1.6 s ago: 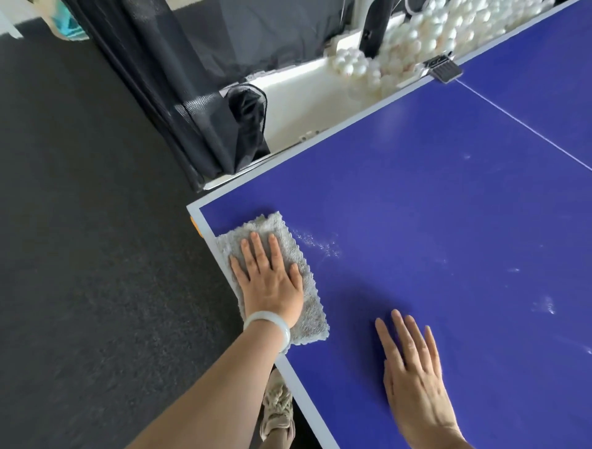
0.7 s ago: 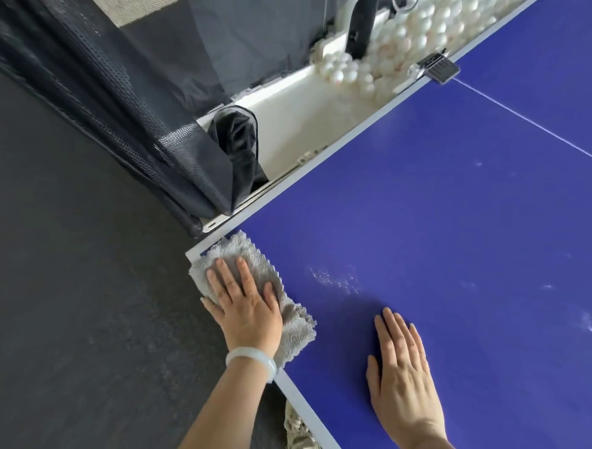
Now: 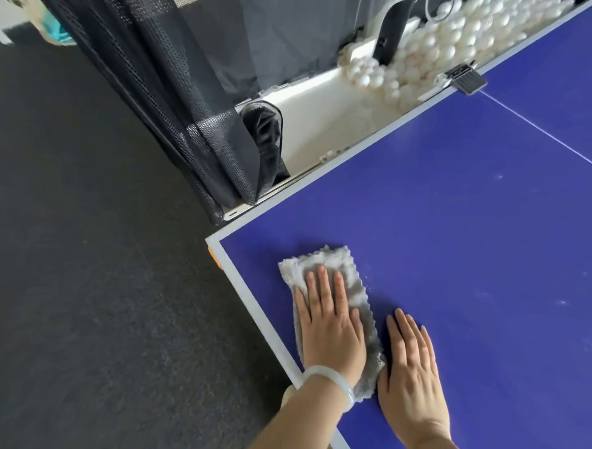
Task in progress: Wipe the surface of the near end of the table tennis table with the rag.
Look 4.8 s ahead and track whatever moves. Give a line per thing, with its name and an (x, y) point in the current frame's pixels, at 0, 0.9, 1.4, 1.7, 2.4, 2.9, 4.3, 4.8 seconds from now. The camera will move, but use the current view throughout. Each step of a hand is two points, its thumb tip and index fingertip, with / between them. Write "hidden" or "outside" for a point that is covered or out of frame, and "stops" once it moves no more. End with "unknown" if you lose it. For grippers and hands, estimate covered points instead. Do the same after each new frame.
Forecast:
gray cleaning rag: (333, 321) (372, 282) (378, 306) (318, 318) (394, 300) (403, 273) (396, 208) (412, 261)
left hand: (350, 306)/(331, 272) (281, 249)/(275, 220) (282, 248)/(274, 220) (279, 248)/(275, 220) (280, 248)/(276, 221) (338, 217)/(335, 193) (332, 201)/(325, 176) (330, 202)/(324, 181)
right hand: (390, 356)/(395, 322) (342, 256)/(348, 225) (354, 287)/(347, 256) (295, 300)/(309, 269) (370, 287)/(365, 254) (378, 264)/(367, 239) (383, 183)/(400, 164) (397, 236)/(415, 213)

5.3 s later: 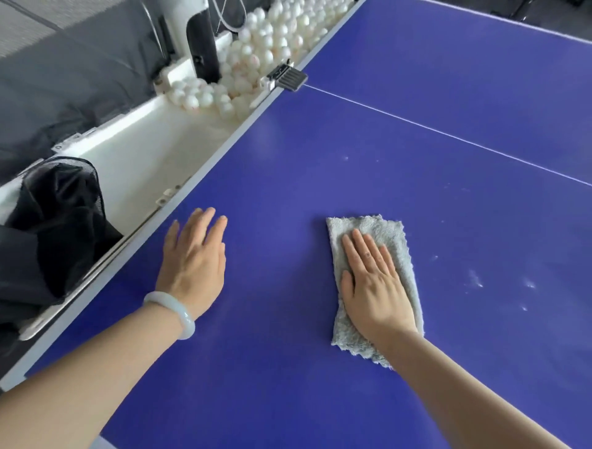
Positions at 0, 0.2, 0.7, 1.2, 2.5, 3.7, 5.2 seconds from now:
gray cleaning rag: (375, 287) (376, 289) (363, 245) (335, 189) (383, 158) (439, 214) (448, 323)
left hand: (214, 249)/(213, 223) (283, 226)/(279, 199) (290, 214)/(282, 183) (286, 200)/(277, 172) (285, 198)/(277, 176) (283, 205)/(275, 180) (390, 268)/(383, 233)
right hand: (347, 269)/(348, 234) (347, 269)/(348, 234) (341, 221)/(347, 192) (311, 174)/(309, 150) (369, 139)/(367, 122) (422, 192)/(426, 169) (422, 303)/(427, 269)

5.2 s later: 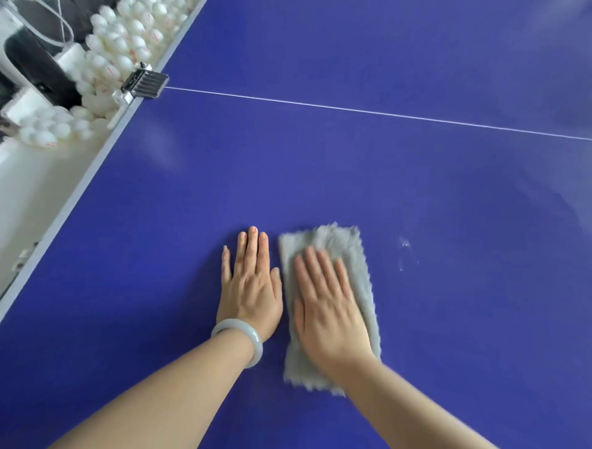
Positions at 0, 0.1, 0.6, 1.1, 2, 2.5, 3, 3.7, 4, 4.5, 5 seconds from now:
gray cleaning rag: (328, 307) (349, 322) (368, 330) (335, 297) (391, 185) (375, 149) (502, 179) (526, 219) (400, 264) (566, 323) (552, 335)
left hand: (270, 268)/(259, 233) (270, 268)/(259, 233) (271, 267)/(258, 234) (270, 267)/(260, 234) (288, 282)/(283, 252) (323, 207)/(315, 178) (326, 206)/(317, 180) (321, 209)/(314, 180) (320, 209)/(315, 181) (331, 217)/(316, 193) (508, 305)/(514, 265)
right hand: (301, 295)/(304, 259) (320, 315)/(310, 277) (340, 321)/(331, 284) (308, 288)/(303, 253) (374, 164)/(388, 142) (356, 133)/(355, 113) (487, 156)/(499, 139) (513, 196)/(526, 174) (378, 249)/(376, 219) (552, 294)/(573, 266) (527, 318)/(526, 279)

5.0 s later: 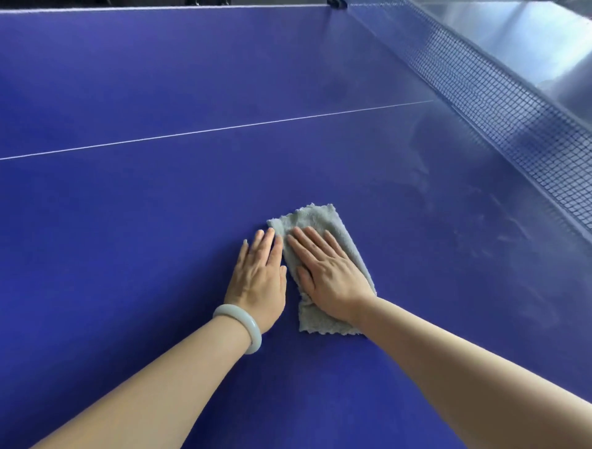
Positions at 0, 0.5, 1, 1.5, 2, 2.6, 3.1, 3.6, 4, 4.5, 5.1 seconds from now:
gray cleaning rag: (323, 269) (401, 258) (436, 224) (418, 177) (344, 153) (374, 187) (437, 214) (532, 255) outside outside (573, 370)
left hand: (282, 262)/(276, 228) (302, 259)/(291, 226) (303, 213)/(289, 191) (301, 200)/(286, 181) (299, 202)/(284, 183) (297, 205)/(283, 185) (300, 203)/(285, 185) (398, 257)/(370, 237) (388, 259)/(372, 232) stops
right hand: (301, 265)/(293, 235) (383, 241)/(394, 214) (419, 204)/(431, 182) (404, 160)/(409, 144) (326, 143)/(319, 128) (358, 177)/(352, 156) (419, 197)/(430, 177) (519, 229)/(542, 220) (582, 279)/(588, 253) outside (536, 343)/(559, 315)

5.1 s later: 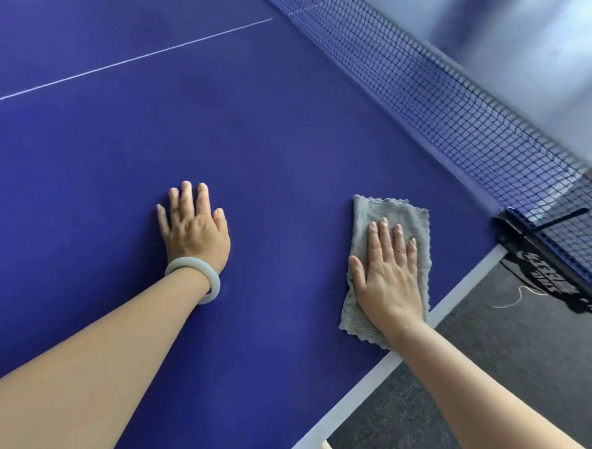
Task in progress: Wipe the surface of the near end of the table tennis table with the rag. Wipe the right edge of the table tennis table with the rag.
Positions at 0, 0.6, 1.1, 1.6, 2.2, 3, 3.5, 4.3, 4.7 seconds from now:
gray cleaning rag: (388, 268) (105, 385) (235, 429) outside hidden hidden hidden hidden hidden
left hand: (216, 211)/(199, 186) outside/(4, 358) outside outside unknown
right hand: (356, 254)/(378, 221) (78, 380)/(52, 333) (226, 422)/(207, 366) unknown

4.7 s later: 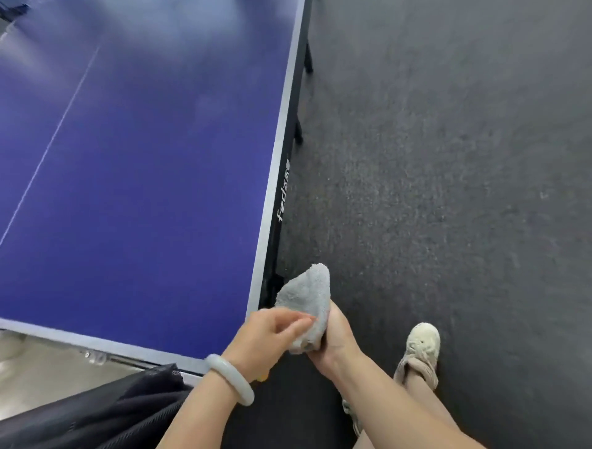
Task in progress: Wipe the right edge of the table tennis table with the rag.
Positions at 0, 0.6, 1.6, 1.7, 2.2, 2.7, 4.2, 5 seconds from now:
gray cleaning rag: (306, 305) (255, 336) (260, 254) (265, 218) (273, 194) (267, 224) (280, 145) (289, 88)
left hand: (312, 317)/(320, 315) (232, 231)/(226, 209) (234, 230)/(229, 207) (234, 231)/(229, 208) (235, 231)/(230, 208) (234, 232)/(229, 209) (246, 160)/(251, 152) (249, 111)/(258, 118)
right hand: (313, 290)/(289, 302) (239, 345)/(271, 312) (252, 262)/(281, 240) (259, 226)/(286, 210) (266, 191)/(284, 188) (256, 220)/(279, 212) (271, 140)/(290, 139) (283, 82)/(298, 85)

